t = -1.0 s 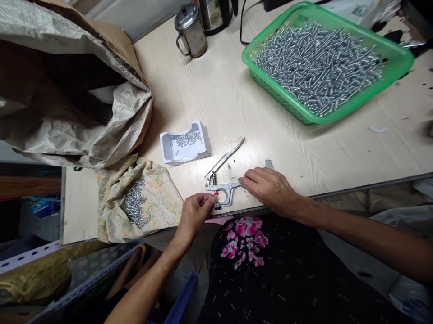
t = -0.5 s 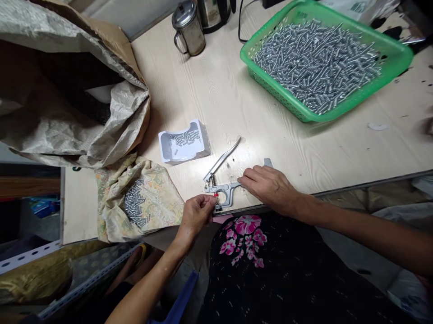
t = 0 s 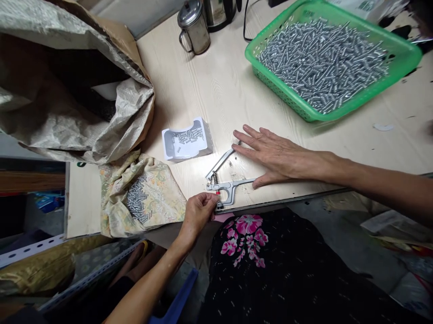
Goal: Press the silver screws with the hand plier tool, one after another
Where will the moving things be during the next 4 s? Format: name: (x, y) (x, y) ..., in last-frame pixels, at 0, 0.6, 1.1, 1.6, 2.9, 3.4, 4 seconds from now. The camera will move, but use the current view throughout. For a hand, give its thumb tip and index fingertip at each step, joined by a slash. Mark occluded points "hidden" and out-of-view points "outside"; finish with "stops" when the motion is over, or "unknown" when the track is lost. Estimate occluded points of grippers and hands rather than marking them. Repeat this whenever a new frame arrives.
silver hand plier tool: (228, 180) (228, 177) (240, 172) (216, 172) (213, 188) (218, 177) (218, 177)
left hand: (221, 196)/(219, 203) (224, 191)/(221, 184) (242, 176)/(240, 168) (252, 191)/(250, 174) (140, 187)/(140, 188) (140, 182)/(144, 182) (195, 191)/(194, 193)
right hand: (252, 186)/(232, 150) (248, 179)/(240, 165) (245, 169)/(249, 170) (246, 166)/(243, 155) (197, 166)/(194, 159) (253, 183)/(249, 169) (263, 171)/(266, 164)

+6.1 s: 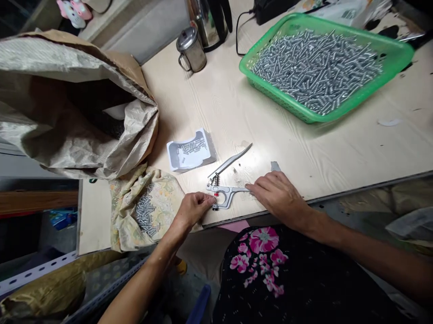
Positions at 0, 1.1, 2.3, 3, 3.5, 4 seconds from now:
silver hand plier tool: (228, 184) (227, 186) (246, 182) (229, 185) (227, 177) (225, 180)
left hand: (218, 199)/(214, 205) (219, 202)/(215, 209) (251, 187)/(245, 180) (221, 190)/(216, 178) (186, 216)/(190, 215) (145, 201)/(149, 198)
right hand: (255, 190)/(248, 190) (252, 197)/(234, 159) (252, 185)/(255, 179) (250, 188)/(247, 168) (212, 206)/(218, 210) (208, 203)/(212, 208)

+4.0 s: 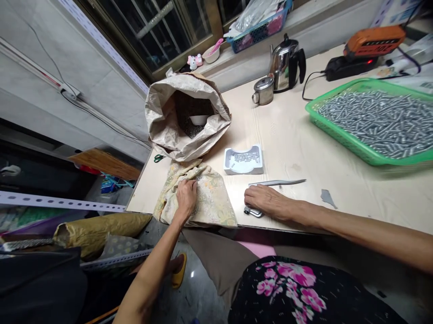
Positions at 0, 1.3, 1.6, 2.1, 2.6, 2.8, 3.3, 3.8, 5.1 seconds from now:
silver hand plier tool: (269, 189) (266, 198) (266, 195) (271, 195) (272, 196) (272, 195) (272, 196) (272, 196) (275, 199)
small silver screw: hidden hidden hidden (255, 201) (260, 205) (260, 205) (259, 208) (259, 210) (260, 213)
left hand: (195, 183)/(197, 183) (202, 172)/(203, 175) (204, 175)/(204, 176) (258, 202)/(251, 206) (266, 205)/(256, 210) (266, 206)/(257, 210) (266, 209)/(257, 213) (267, 211)/(257, 214) (267, 214)/(258, 216)
right hand: (250, 201)/(252, 208) (297, 205)/(288, 199) (291, 212)/(285, 202) (297, 204)/(294, 207) (299, 205)/(294, 207) (300, 204)/(294, 207) (300, 204)/(295, 207) (299, 204)/(295, 208) (292, 212)/(286, 181)

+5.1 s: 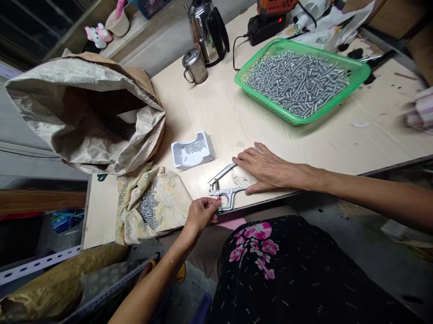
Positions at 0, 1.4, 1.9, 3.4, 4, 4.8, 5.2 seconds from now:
silver hand plier tool: (227, 184) (240, 177) (239, 167) (223, 173) (224, 175) (223, 177) (217, 179)
left hand: (224, 201)/(218, 206) (241, 186)/(240, 172) (240, 173)/(236, 164) (214, 185)/(210, 188) (186, 170)/(185, 172) (151, 195)/(156, 199) (160, 196)/(166, 200)
right hand: (243, 192)/(233, 164) (248, 180)/(242, 173) (246, 169)/(241, 161) (248, 172)/(242, 164) (246, 178)/(241, 176) (245, 180)/(241, 177) (229, 187)/(224, 181)

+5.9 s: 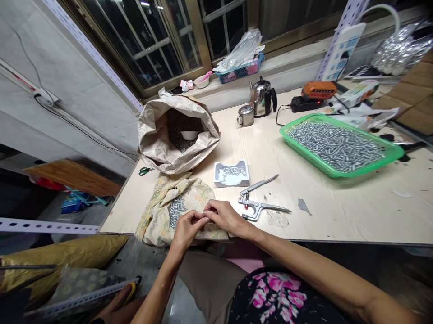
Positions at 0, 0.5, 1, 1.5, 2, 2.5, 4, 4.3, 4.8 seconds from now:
silver hand plier tool: (257, 200) (257, 200) (257, 198) (260, 199) (260, 199) (261, 197) (267, 197) stops
small silver screw: (204, 215) (183, 208) (232, 208) (247, 207) (247, 209) (249, 206) (255, 210) stops
left hand: (210, 218)/(205, 221) (187, 208)/(186, 209) (234, 209)/(231, 211) (250, 206)/(244, 212) (251, 209)/(243, 214) (255, 205)/(246, 210) (259, 208)/(253, 213) (263, 208)/(254, 213) (262, 205)/(253, 211)
right hand: (205, 213)/(205, 216) (195, 208)/(192, 206) (268, 207)/(263, 200) (275, 208)/(272, 207) (278, 207)/(272, 208) (277, 204)/(276, 209) (285, 207)/(277, 209) stops

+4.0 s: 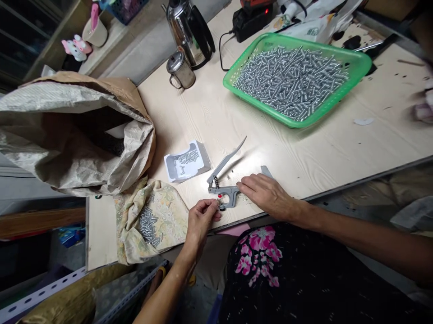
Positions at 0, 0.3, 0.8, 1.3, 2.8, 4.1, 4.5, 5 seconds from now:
silver hand plier tool: (227, 184) (226, 184) (226, 183) (228, 186) (226, 185) (227, 189) (228, 194) (228, 194)
small silver screw: (219, 202) (219, 202) (219, 200) (220, 204) (219, 203) (220, 207) (222, 210) hidden
left hand: (221, 200)/(219, 203) (223, 201)/(220, 204) (223, 198)/(219, 201) (225, 203)/(219, 208) (217, 204)/(219, 206) (224, 207)/(220, 210) (225, 211)/(221, 214) (222, 207)/(221, 203)
right hand: (246, 190)/(240, 192) (246, 191)/(239, 192) (246, 190)/(238, 191) (247, 189)/(242, 195) (243, 192)/(236, 192) (241, 196)/(237, 192) (243, 201)/(224, 169) (241, 194)/(236, 182)

